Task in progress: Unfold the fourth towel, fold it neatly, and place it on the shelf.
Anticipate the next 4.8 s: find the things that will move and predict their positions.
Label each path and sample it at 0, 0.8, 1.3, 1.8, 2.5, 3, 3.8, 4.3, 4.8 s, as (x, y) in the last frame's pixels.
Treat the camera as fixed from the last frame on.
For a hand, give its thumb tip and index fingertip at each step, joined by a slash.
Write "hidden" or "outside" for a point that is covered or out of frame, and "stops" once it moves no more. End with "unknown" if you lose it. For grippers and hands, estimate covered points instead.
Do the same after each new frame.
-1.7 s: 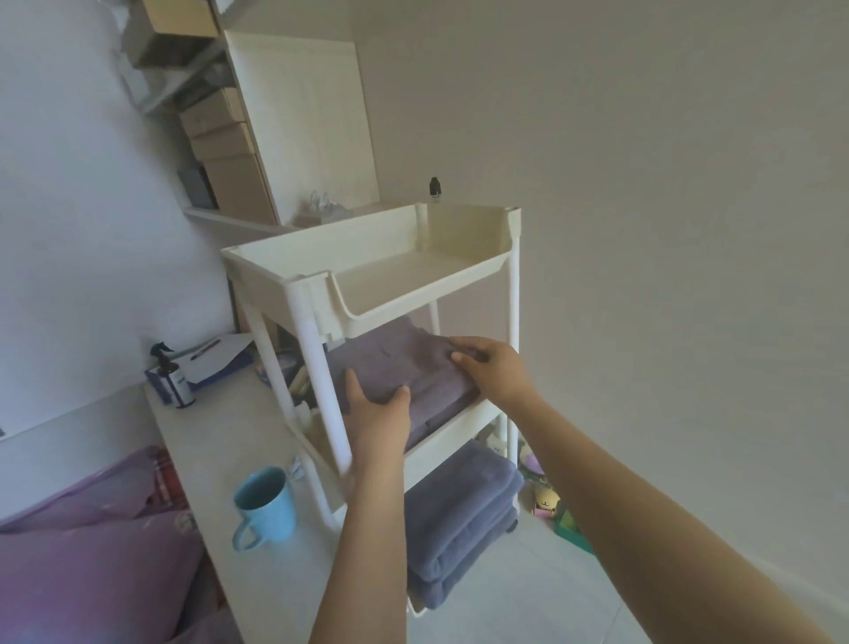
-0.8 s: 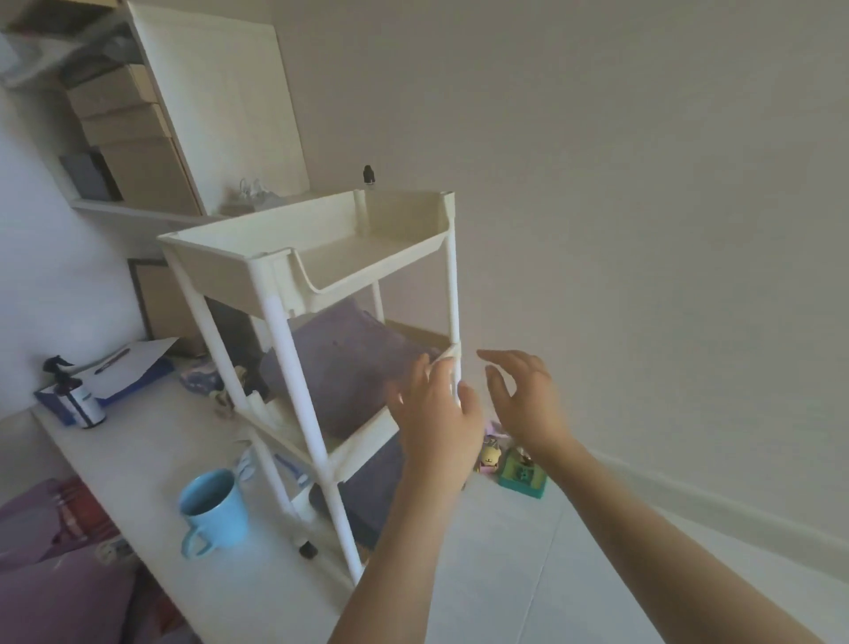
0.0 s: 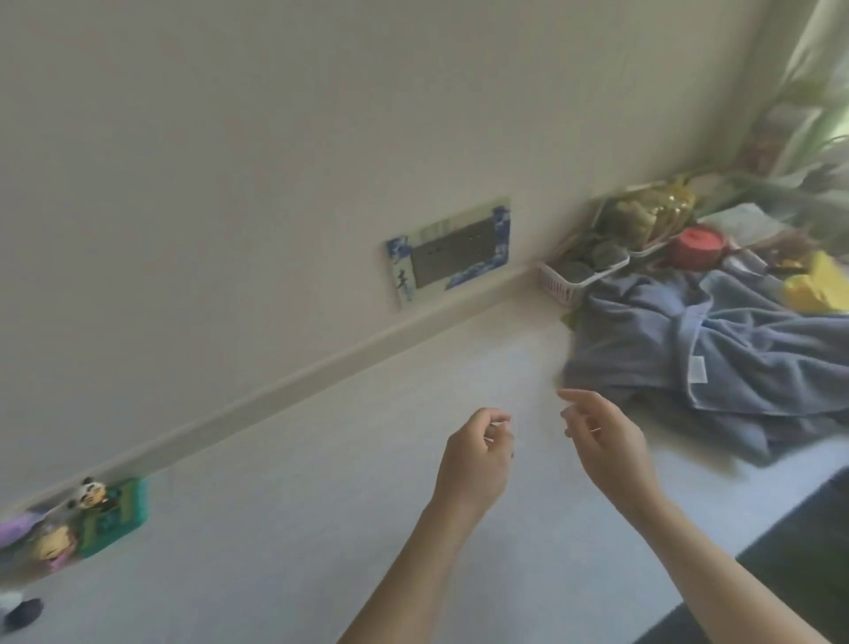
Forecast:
gray-purple towel with white tag: (716, 348) (817, 312) (817, 309) (616, 442) (385, 572) (415, 535) (341, 510) (336, 535) (331, 566)
left hand: (504, 425)/(517, 419) (728, 368)/(711, 373) (642, 367)/(644, 383) (387, 496)/(396, 506) outside (324, 525)/(344, 500) (225, 548)/(198, 533) (242, 612)/(230, 582) (268, 622)/(254, 581)
right hand: (571, 411)/(558, 395) (773, 384)/(763, 373) (733, 363)/(716, 356) (492, 468)/(482, 453) (319, 593)/(314, 559) (354, 531)/(375, 514) (330, 569)/(351, 539) (371, 552)/(386, 512) (385, 581)/(408, 528)

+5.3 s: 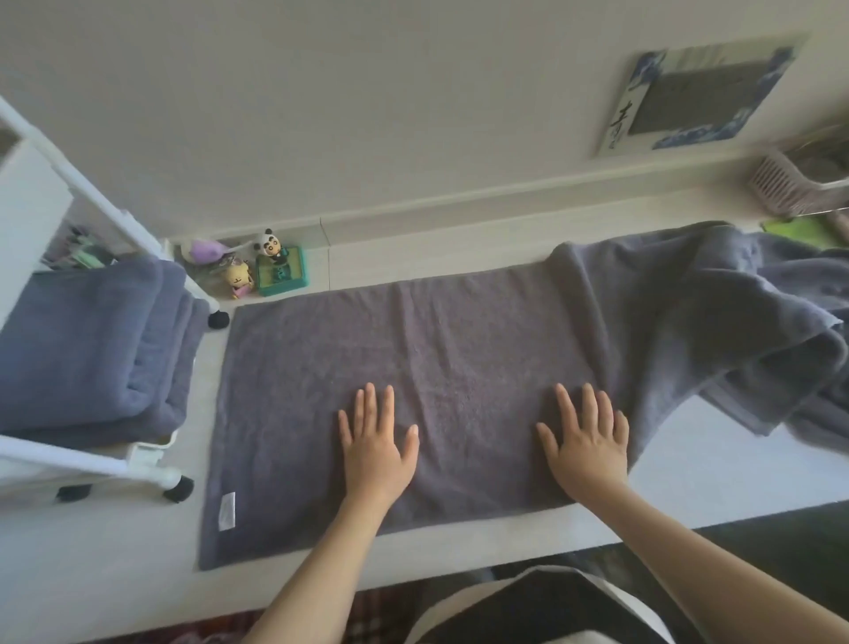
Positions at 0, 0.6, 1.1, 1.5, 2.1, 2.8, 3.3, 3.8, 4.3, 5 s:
gray-purple towel with white tag: (497, 378) (517, 384) (532, 372) (550, 338) (540, 344) (460, 347) (504, 385) (622, 365) outside outside
left hand: (409, 427)/(387, 394) (491, 422)/(463, 381) (656, 337)/(616, 317) (755, 277)/(720, 255) (641, 273)/(628, 279) (624, 319)/(626, 314) (616, 318)/(588, 320) (722, 215)/(709, 224) outside outside
right hand: (541, 420)/(563, 381) (623, 411)/(622, 389) (754, 341)/(758, 313) (803, 313)/(785, 308) (754, 327)/(745, 311) (638, 361)/(652, 369) (649, 376)/(645, 401) outside/(848, 353) outside outside

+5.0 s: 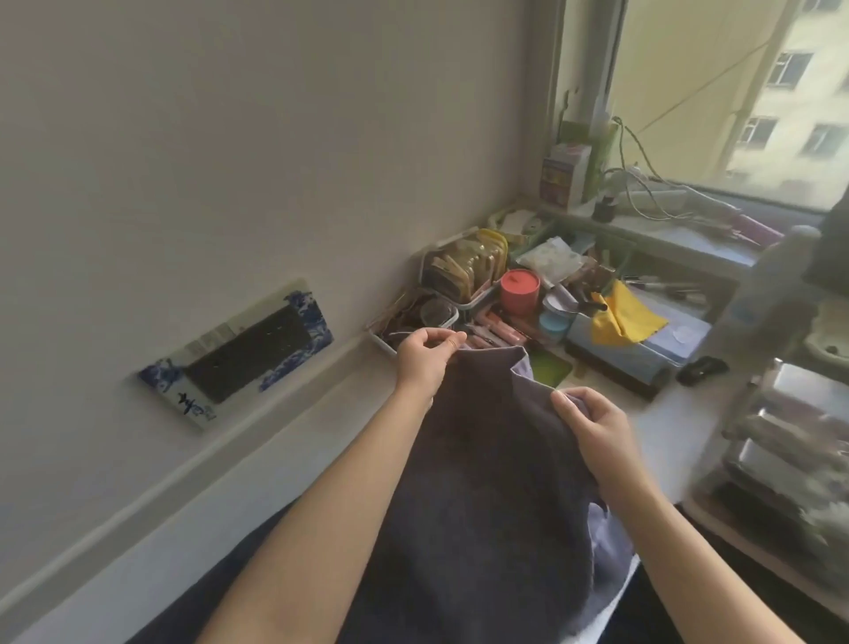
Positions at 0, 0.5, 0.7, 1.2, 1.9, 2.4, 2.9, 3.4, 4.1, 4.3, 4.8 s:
gray-purple towel with white tag: (478, 511) outside outside outside outside outside outside outside outside outside outside
left hand: (467, 334)/(456, 340) (149, 511)/(137, 513) outside outside outside outside outside outside outside outside outside
right hand: (551, 392)/(546, 401) (210, 629)/outside outside unknown

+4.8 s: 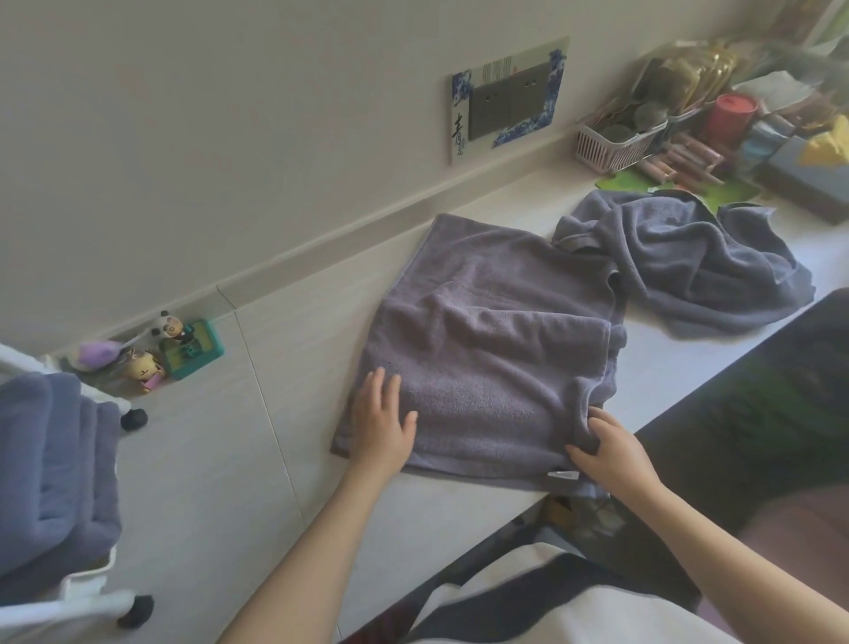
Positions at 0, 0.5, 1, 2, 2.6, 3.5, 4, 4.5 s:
gray-purple towel with white tag: (484, 352) (485, 349) (483, 349) (494, 372) (500, 371) (504, 357) (502, 342) (495, 303)
left hand: (412, 419)/(392, 387) (474, 435)/(456, 387) (468, 442)/(458, 392) (495, 469)/(486, 400) (478, 400)/(462, 371) (432, 261)/(407, 252) (436, 227)/(441, 239) (389, 196)/(390, 183)
right hand: (566, 444)/(573, 441) (569, 420)/(585, 429) (577, 451)/(592, 414) (538, 447)/(513, 375) (522, 380)/(512, 356) (565, 267)/(599, 257) (571, 243)/(576, 267) (579, 172)/(576, 171)

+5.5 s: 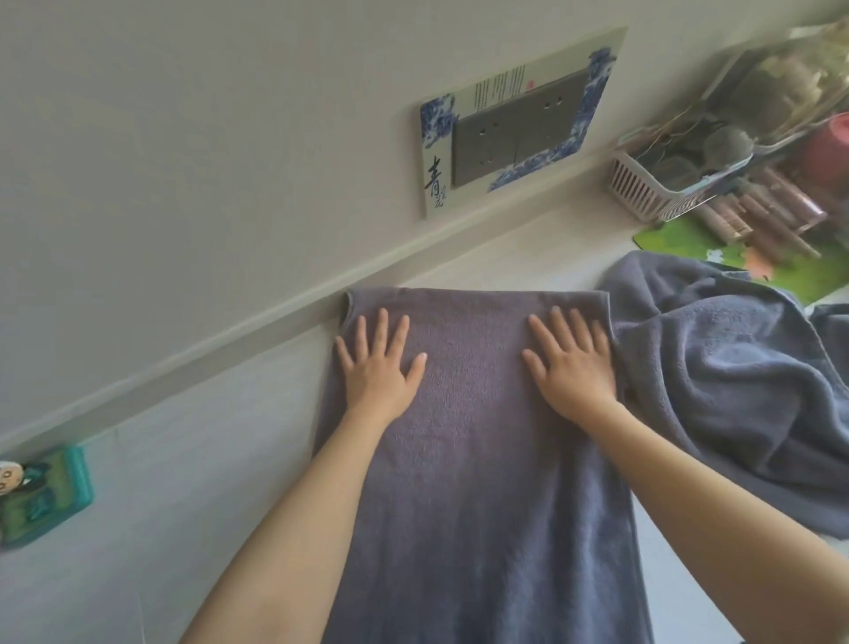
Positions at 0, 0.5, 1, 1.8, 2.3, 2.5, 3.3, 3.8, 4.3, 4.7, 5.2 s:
gray-purple towel with white tag: (478, 465) (474, 491) (466, 555) (454, 623) outside (461, 642) (470, 486) (470, 456) (474, 459) (473, 465) (472, 513)
left hand: (420, 355)/(400, 317) (435, 510)/(421, 459) (406, 623)/(385, 560) outside outside (257, 640)/(259, 642) (307, 467)/(313, 462) (331, 454)/(323, 438) (321, 436)/(304, 440) (315, 478)/(300, 498) (308, 553)/(297, 590)
right hand: (527, 349)/(536, 315) (507, 516)/(501, 470) (509, 628)/(514, 564) outside outside outside (614, 502)/(609, 497) (575, 486)/(594, 464) (587, 463)/(628, 502) (577, 507)/(624, 531) (633, 569)/(657, 622)

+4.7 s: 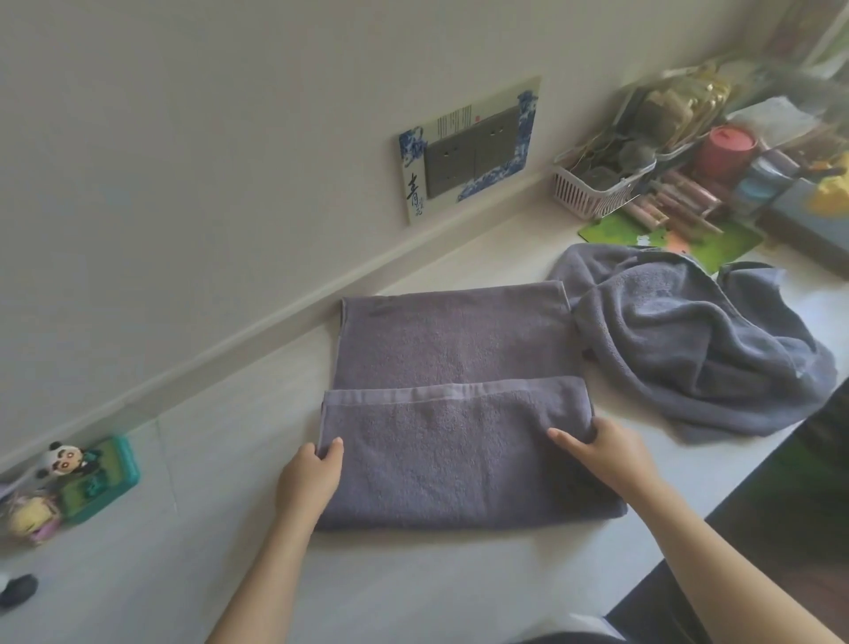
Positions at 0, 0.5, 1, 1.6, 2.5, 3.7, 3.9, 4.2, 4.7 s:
gray-purple towel with white tag: (464, 409) (466, 440) (471, 459) (471, 453) (472, 456) (451, 491) (449, 485) (433, 504) (382, 554)
left hand: (333, 438)/(321, 460) (333, 495)/(326, 522) (339, 540)/(332, 551) (464, 549)/(447, 501) (445, 568)/(438, 553) (404, 426)/(384, 440) (397, 427)/(384, 426) (364, 463)/(359, 463) (336, 555)/(321, 518)
right hand: (550, 427)/(590, 443) (598, 468)/(621, 503) (617, 496)/(629, 522) (525, 539)/(521, 498) (527, 553)/(531, 544) (456, 407)/(470, 395) (465, 407)/(473, 395) (448, 430)/(463, 427) (357, 536)/(352, 493)

